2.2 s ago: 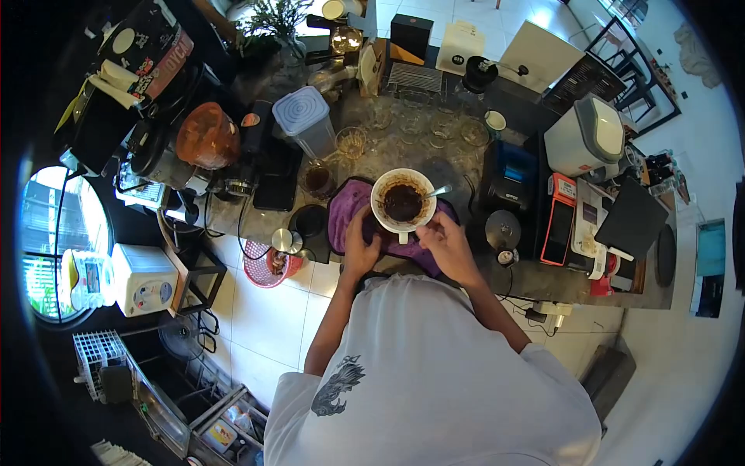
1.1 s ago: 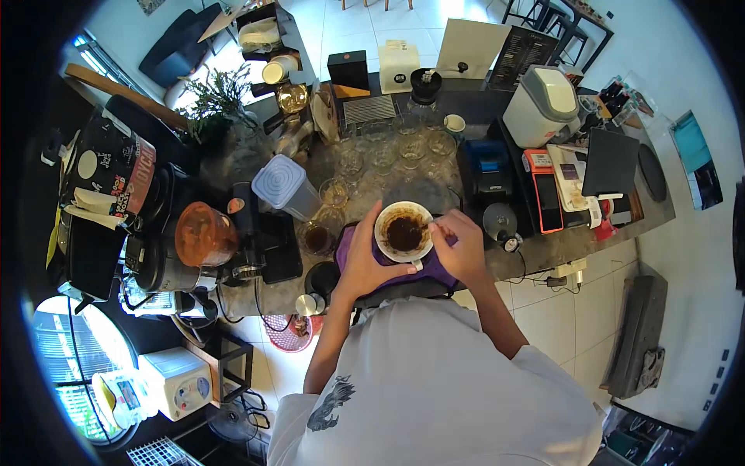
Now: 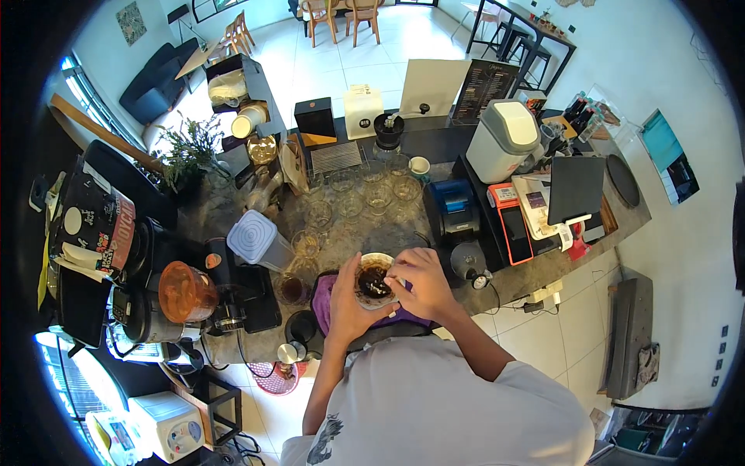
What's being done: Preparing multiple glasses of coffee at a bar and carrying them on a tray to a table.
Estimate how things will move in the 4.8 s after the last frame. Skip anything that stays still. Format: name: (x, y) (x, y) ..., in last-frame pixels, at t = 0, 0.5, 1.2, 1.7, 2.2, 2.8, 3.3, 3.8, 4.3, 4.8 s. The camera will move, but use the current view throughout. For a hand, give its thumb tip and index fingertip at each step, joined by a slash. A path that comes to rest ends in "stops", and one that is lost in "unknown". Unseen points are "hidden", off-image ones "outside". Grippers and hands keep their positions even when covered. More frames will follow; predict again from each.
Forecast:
metal spoon: (383, 281) hidden hidden (375, 283) (376, 287) (387, 279) (390, 284) (396, 287) (401, 286) (403, 281)
right hand: (390, 281)/(392, 275) (383, 286)/(386, 282) (381, 289)/(384, 285) (380, 290)/(381, 289) (384, 294)/(383, 294) (397, 283)/(397, 281) (400, 284)/(404, 281) (406, 290)/(409, 294) (417, 282)/(418, 290) (415, 275)/(419, 286)

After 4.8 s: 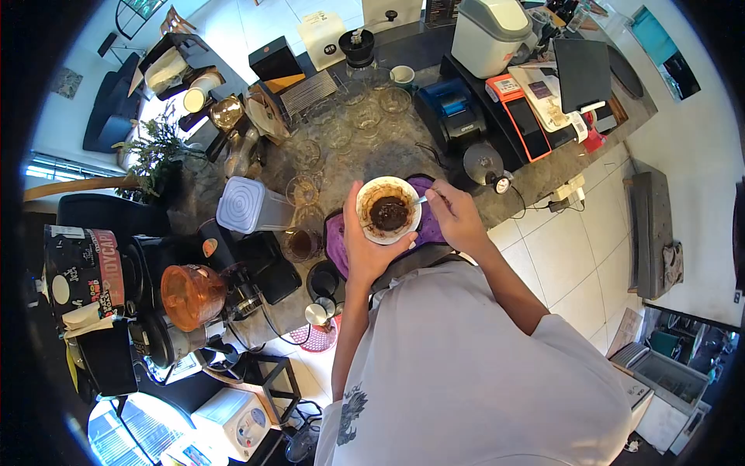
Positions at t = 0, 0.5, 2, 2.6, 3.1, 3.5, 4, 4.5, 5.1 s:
metal spoon: (417, 202) (410, 199) hidden hidden hidden (388, 195) (405, 188) (403, 192) (399, 184)
right hand: (429, 192)/(436, 203) (419, 198)/(423, 195) (375, 201)/(378, 196) (375, 217)/(373, 211) (381, 211)/(379, 208) (390, 192)/(397, 190) (406, 186)/(421, 192) (413, 183)/(425, 188) (414, 184)/(414, 179)

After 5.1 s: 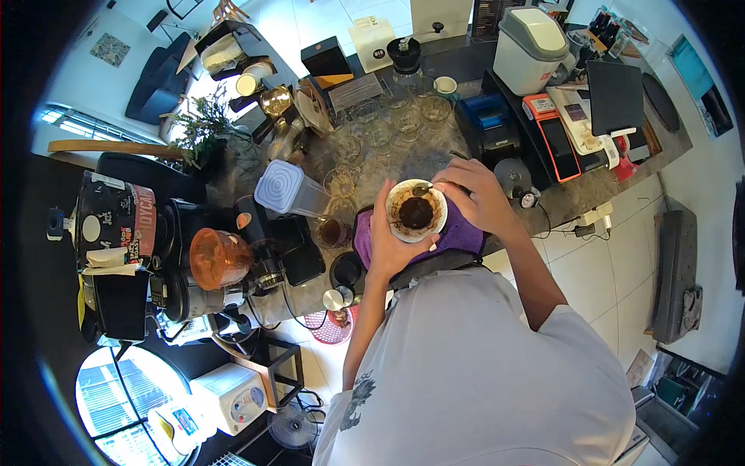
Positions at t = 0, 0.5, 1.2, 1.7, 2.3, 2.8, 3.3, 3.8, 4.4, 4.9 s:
metal spoon: (427, 186) (437, 198) (423, 202) (424, 197) (427, 197) (421, 190) (422, 196) (420, 194) (425, 196) (426, 208)
right hand: (441, 188)/(442, 183) (434, 202)/(445, 202) (428, 196)/(433, 196) (427, 197)/(432, 197) (431, 190)/(440, 194) (423, 186)/(432, 191) (424, 195)/(432, 197) (421, 191)/(429, 195) (427, 193)/(439, 200) (427, 212)/(434, 210)

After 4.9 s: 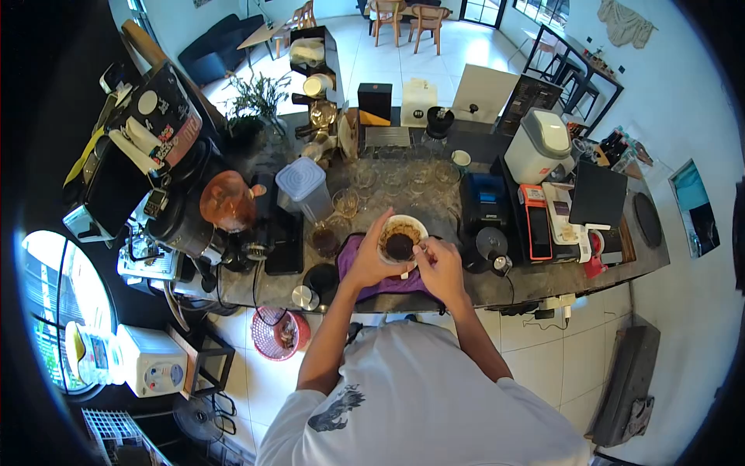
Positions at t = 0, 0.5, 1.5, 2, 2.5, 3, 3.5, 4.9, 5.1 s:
metal spoon: (417, 246) (421, 249) (418, 249) (417, 244) (416, 246) (420, 240) (417, 239) (419, 234) (420, 231)
left hand: (412, 267)/(391, 210) (417, 271)/(393, 215) (419, 270)/(387, 215) (420, 267)/(385, 213) (425, 269)/(373, 219) (381, 276)/(365, 252) (381, 268)/(375, 257) (387, 267)/(378, 255) (386, 264)/(378, 252)
right hand: (417, 249)/(423, 250) (423, 252)/(427, 251) (422, 252)/(427, 251) (420, 248)/(426, 248) (420, 247)/(423, 247) (433, 232)/(435, 235) (425, 232)/(428, 235) (429, 231)/(430, 231) (430, 228)/(431, 229)

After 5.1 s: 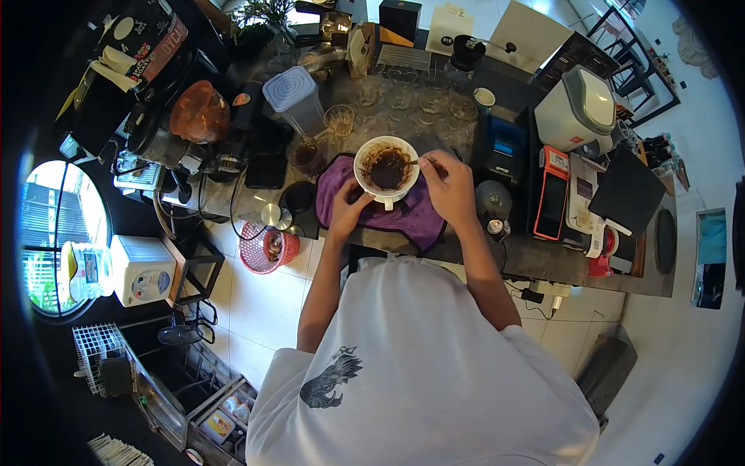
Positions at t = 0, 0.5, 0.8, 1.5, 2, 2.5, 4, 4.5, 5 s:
white ceramic coffee dripper: (387, 169) (387, 169) (387, 169) (387, 169) (386, 170) (385, 167) (294, 139) stops
metal spoon: (410, 163) (408, 161) (408, 164) (305, 116) stops
left hand: (373, 192)/(367, 178) (372, 189)/(368, 179) (371, 188)/(368, 180) (371, 191)/(367, 180) (372, 198)/(364, 182) (308, 180)/(287, 159) (292, 198)/(275, 179) (342, 223)/(343, 208) (367, 201)/(373, 176)
right hand: (421, 162)/(424, 163) (418, 155)/(421, 159) (416, 157)/(421, 161) (408, 194)/(416, 194) (395, 205)/(388, 212) (410, 206)/(397, 215) (328, 168)/(323, 177) (407, 196)/(414, 194) (417, 199)/(412, 217)

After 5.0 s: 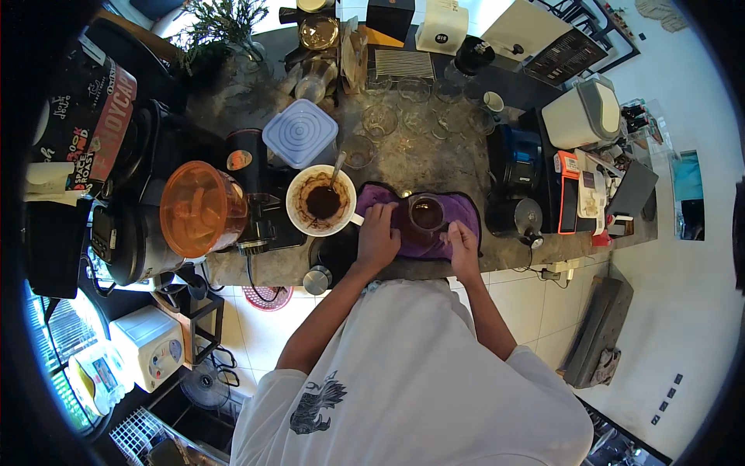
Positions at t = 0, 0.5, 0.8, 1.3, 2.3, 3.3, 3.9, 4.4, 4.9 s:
glass coffee server: (424, 218) (398, 175) (394, 163) (390, 162) (403, 156) (405, 147) (403, 145) (404, 143) (424, 144)
left hand: (394, 230)/(394, 204) (399, 226)/(384, 195) (400, 225)/(381, 191) (403, 225)/(382, 191) (404, 226)/(381, 191) (403, 227)/(400, 200) (402, 226)/(402, 213) stops
right hand: (450, 222)/(447, 239) (422, 173)/(428, 189) (405, 158)/(417, 173) (394, 159)/(410, 168) (423, 140)/(425, 164) (411, 128)/(424, 150) (411, 128)/(420, 148) (419, 126)/(423, 151) (451, 137)/(458, 155)

